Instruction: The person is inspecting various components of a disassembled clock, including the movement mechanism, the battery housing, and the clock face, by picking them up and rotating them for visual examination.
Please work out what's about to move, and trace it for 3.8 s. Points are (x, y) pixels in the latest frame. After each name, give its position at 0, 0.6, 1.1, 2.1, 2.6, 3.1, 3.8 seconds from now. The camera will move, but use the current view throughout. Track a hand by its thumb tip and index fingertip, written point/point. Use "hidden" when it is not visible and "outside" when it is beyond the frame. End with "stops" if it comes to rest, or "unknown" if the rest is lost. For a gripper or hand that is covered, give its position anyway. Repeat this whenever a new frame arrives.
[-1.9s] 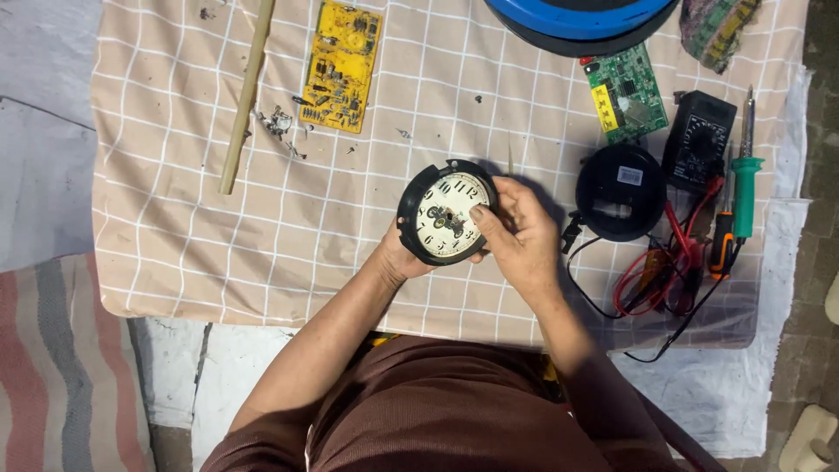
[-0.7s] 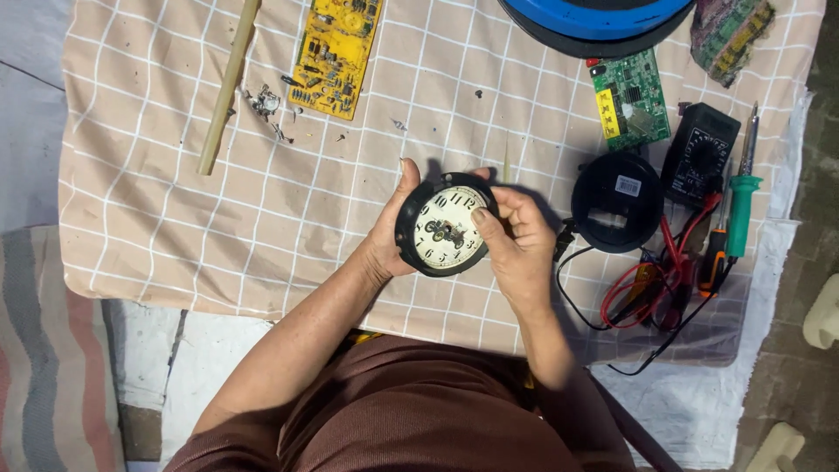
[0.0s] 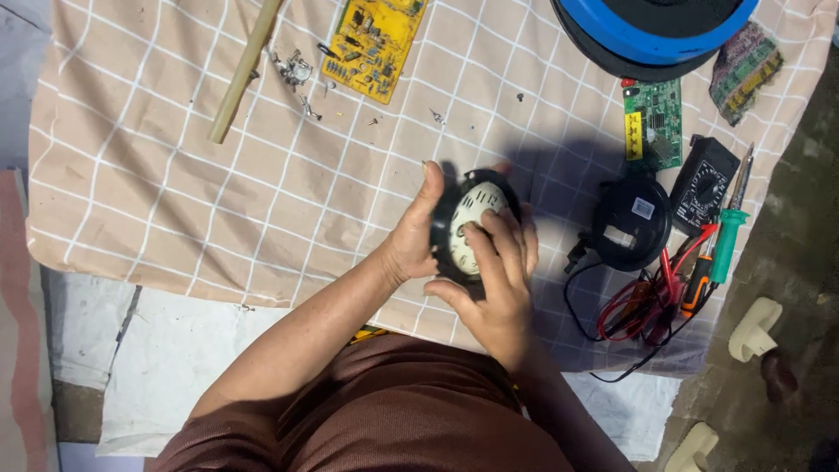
round black clock plate with cream dial: (475, 229) (540, 228) (545, 244) (539, 269) (539, 265) (530, 257) (469, 201)
black clock movement with red battery: hidden (531, 225) (545, 247) (544, 270) (539, 270) (526, 264) (465, 209)
left hand: (428, 157)/(516, 174) (482, 222)/(509, 175) (503, 249)/(517, 217) (556, 280)/(532, 236) (527, 274)/(517, 236) (512, 266)/(497, 220) (473, 228)/(453, 193)
right hand: (428, 276)/(467, 230) (523, 252)/(562, 235) (559, 268)/(575, 204) (542, 286)/(566, 240) (564, 290)/(564, 239) (568, 296)/(558, 228) (574, 277)/(602, 237)

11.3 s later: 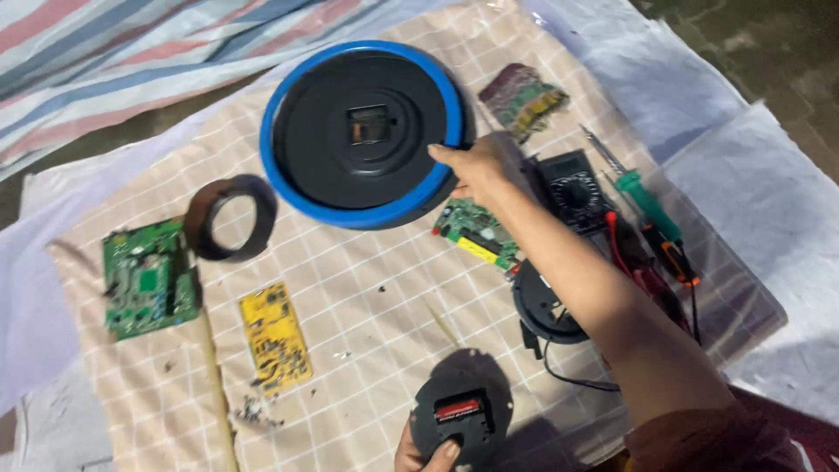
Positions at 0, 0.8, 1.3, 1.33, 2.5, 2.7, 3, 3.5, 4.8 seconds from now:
round black clock plate with cream dial: (461, 412) (460, 412) (449, 432) (449, 433) (442, 428) (464, 436) (492, 399) (493, 395) (489, 392)
black clock movement with red battery: (463, 420) (467, 419) (455, 433) (457, 434) (450, 429) (472, 441) (494, 398) (496, 395) (491, 392)
large blue-rimmed wall clock: (363, 134) (406, 228) stops
black ring-shaped clock housing: (229, 219) (229, 219) (199, 191) (197, 183) hidden hidden hidden hidden hidden
yellow circuit board: (275, 338) (275, 338) (275, 338) (275, 338) (275, 338) (275, 338) (275, 338) (275, 338) (233, 332)
left hand: (458, 442)/(444, 399) (458, 435)/(447, 401) (449, 458)/(439, 418) (450, 460)/(439, 420) (437, 458)/(419, 425) (471, 467)/(446, 441) outside/(408, 458) (287, 384)/(262, 385) (234, 352)/(222, 359)
right hand: (429, 146)/(454, 152) (401, 138)/(390, 126) (242, 217)/(238, 212) (239, 209)/(235, 203) (477, 437)/(470, 374) (476, 442)/(469, 406) (495, 398)/(496, 374) (496, 398)/(498, 369) (501, 400)/(493, 365)

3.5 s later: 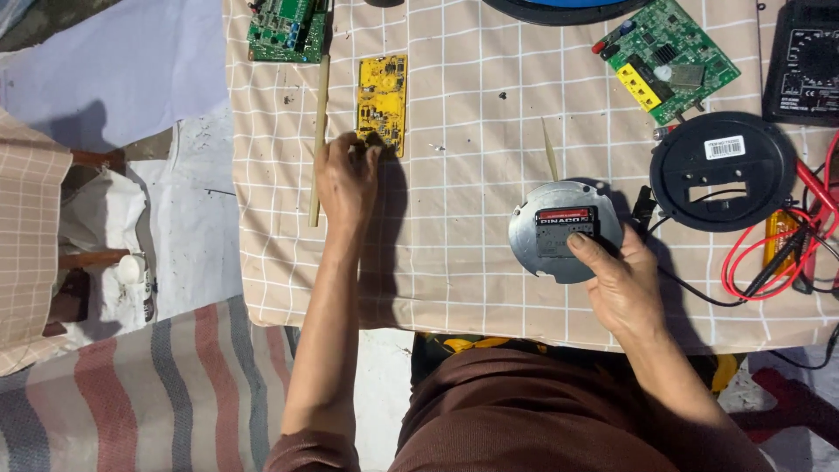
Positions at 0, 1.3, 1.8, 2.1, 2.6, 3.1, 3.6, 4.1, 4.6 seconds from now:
yellow circuit board: (381, 105) (339, 74) (363, 82) stops
bamboo stick: (320, 131) (320, 131) (320, 131) (313, 129) (292, 137) (284, 95) stops
left hand: (374, 146)/(353, 135) (339, 96)/(328, 97) (323, 104)/(313, 98) (322, 205)/(304, 198) (304, 201)/(298, 197) (309, 178)/(306, 174) (343, 110)/(349, 98) (320, 151)/(320, 147) (344, 170)/(335, 156)

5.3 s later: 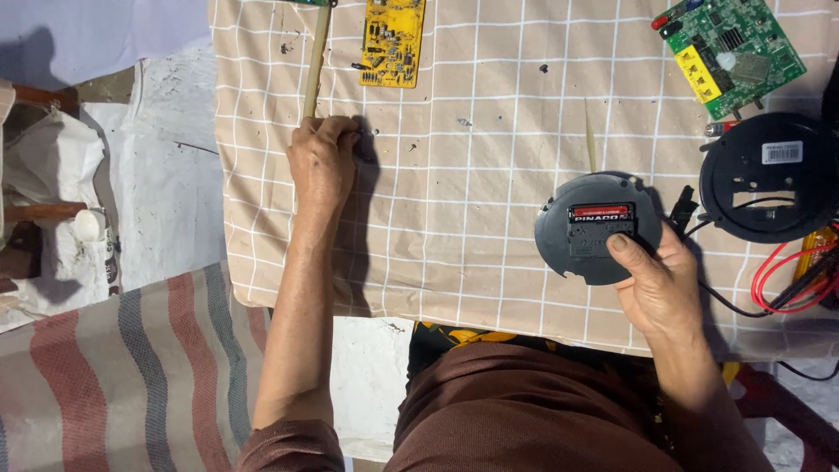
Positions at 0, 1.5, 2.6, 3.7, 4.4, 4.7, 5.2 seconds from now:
left hand: (348, 132)/(353, 121) (330, 149)/(337, 138) (345, 154)/(352, 145) (331, 144)/(334, 132) (318, 141)/(320, 133) (334, 137)/(337, 124) (345, 131)/(345, 131)

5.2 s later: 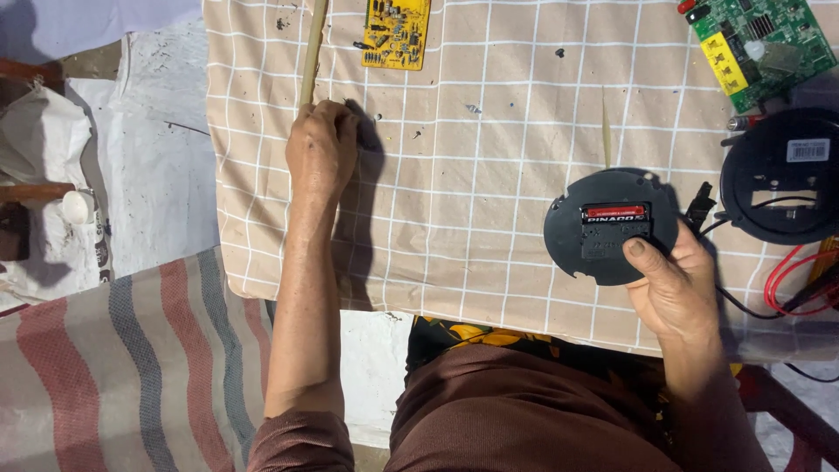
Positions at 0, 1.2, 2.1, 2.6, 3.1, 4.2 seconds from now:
round black clock plate with cream dial: (611, 226) (617, 228) (571, 257) (553, 280) (551, 266) (552, 255)
black clock movement with red battery: (615, 231) (626, 231) (575, 258) (560, 278) (559, 271) (572, 266)
left hand: (347, 117)/(347, 118) (556, 251)/(536, 200) (571, 267)/(548, 242) (534, 264)/(557, 265) (522, 245)/(553, 245) (522, 261)/(570, 238)
right hand: (629, 248)/(633, 202) (633, 237)/(644, 211) (586, 267)/(598, 240) (560, 291)/(577, 252) (526, 302)/(569, 256) (541, 309)/(593, 241)

